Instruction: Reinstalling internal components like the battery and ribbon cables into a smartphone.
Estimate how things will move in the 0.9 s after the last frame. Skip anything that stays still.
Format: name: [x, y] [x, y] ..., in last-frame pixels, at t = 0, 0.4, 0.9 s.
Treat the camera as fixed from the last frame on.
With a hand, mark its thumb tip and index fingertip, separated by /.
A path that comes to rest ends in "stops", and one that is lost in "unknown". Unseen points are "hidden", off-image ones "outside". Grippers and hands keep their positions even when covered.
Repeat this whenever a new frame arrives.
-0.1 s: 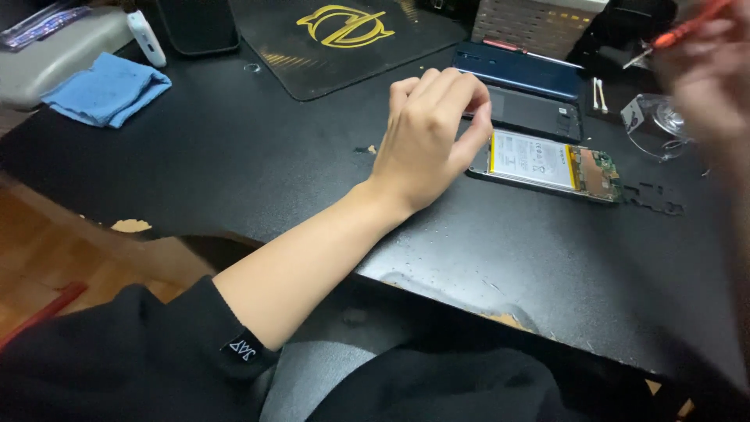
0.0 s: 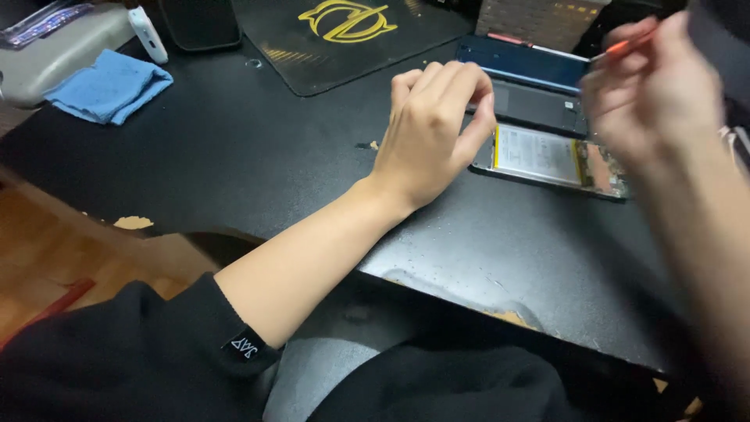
red precision screwdriver: [629, 45] [595, 53] [574, 58]
left hand: [484, 97]/[482, 105] [488, 75]/[488, 79] [491, 83]/[493, 85]
right hand: [684, 9]/[652, 22] [613, 36]/[599, 45] [605, 33]/[581, 42]

